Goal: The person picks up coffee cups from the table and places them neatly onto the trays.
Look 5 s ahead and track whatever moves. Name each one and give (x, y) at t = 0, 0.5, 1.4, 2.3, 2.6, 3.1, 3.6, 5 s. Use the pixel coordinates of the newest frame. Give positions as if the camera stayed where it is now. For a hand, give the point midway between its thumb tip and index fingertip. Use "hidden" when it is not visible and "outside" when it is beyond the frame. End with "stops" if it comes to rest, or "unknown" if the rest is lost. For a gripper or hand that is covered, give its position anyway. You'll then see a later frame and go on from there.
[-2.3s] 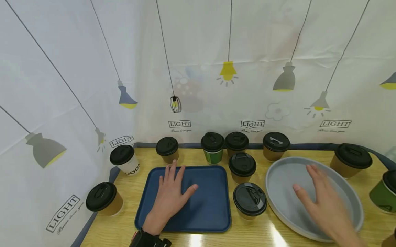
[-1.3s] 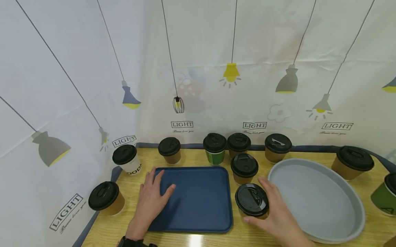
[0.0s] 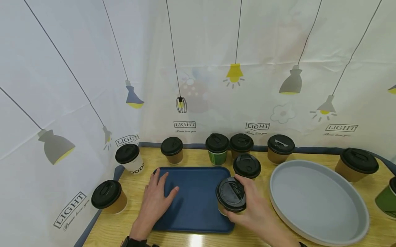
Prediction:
brown paper cup with taped black lid: (231, 196) (221, 202) (247, 214) stops
blue rectangular tray: (189, 199) (189, 199) (189, 199) (191, 204) (200, 205) (210, 205) (213, 205) (213, 205)
brown paper cup with black lid: (247, 168) (247, 168) (247, 168) (247, 168) (255, 170) (264, 169) stops
right hand: (228, 188) (219, 194) (238, 193) (238, 210) (246, 214) (257, 213) stops

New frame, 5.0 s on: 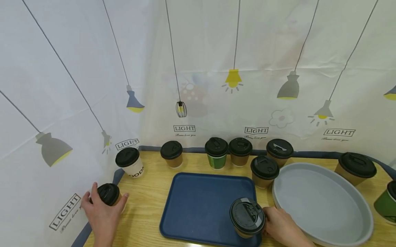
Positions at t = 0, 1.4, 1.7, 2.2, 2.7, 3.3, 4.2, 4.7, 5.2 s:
brown paper cup with black lid: (108, 196) (198, 174) (213, 170) (228, 171) (236, 177) (240, 182) stops
left hand: (116, 186) (203, 167) (217, 164) (231, 164) (237, 170) (241, 175) (233, 174) (205, 164) (184, 164)

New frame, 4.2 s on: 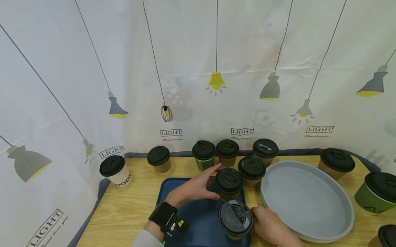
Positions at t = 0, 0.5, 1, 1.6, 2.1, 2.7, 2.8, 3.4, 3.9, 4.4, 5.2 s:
green paper cup with black lid: (204, 155) (204, 155) (204, 155) (204, 155) (204, 155) (204, 155) (204, 155) (204, 155) (204, 155) (199, 155) (196, 173)
left hand: (221, 176) (192, 168) (171, 169) (174, 170) (188, 164) (197, 154) (198, 153) (202, 150) (203, 150) (199, 151) (195, 168)

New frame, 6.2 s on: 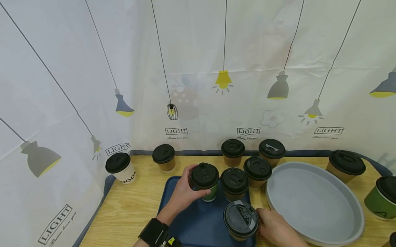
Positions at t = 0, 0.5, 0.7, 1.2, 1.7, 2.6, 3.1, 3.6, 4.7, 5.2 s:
brown paper cup with black lid: (165, 157) (165, 157) (165, 157) (165, 157) (165, 157) (165, 157) (164, 156) (165, 156) (169, 157) (172, 165)
left hand: (204, 174) (203, 174) (203, 174) (194, 171) (185, 169) (159, 157) (164, 151) (167, 150) (170, 153) (173, 160)

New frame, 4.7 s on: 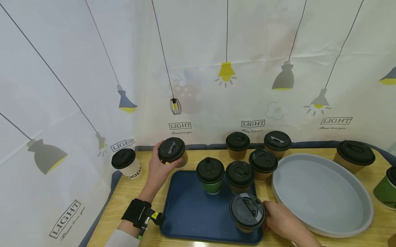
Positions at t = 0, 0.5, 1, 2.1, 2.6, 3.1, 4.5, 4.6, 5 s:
brown paper cup with black lid: (173, 152) (177, 160) (180, 168) (184, 176) stops
left hand: (175, 149) (178, 155) (182, 163) (184, 170) (182, 169) (162, 165) (128, 154) stops

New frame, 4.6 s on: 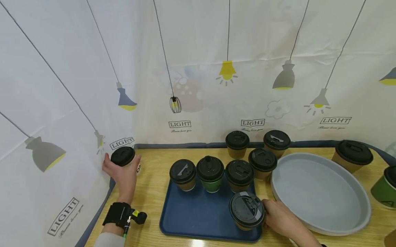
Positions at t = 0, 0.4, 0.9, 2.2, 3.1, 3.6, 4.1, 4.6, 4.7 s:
white printed paper cup with black lid: (125, 161) (125, 159) (124, 160) (149, 166) (199, 199) (208, 207) stops
left hand: (127, 152) (127, 151) (126, 153) (149, 161) (199, 191) (210, 198) (209, 197) (185, 193) (175, 188)

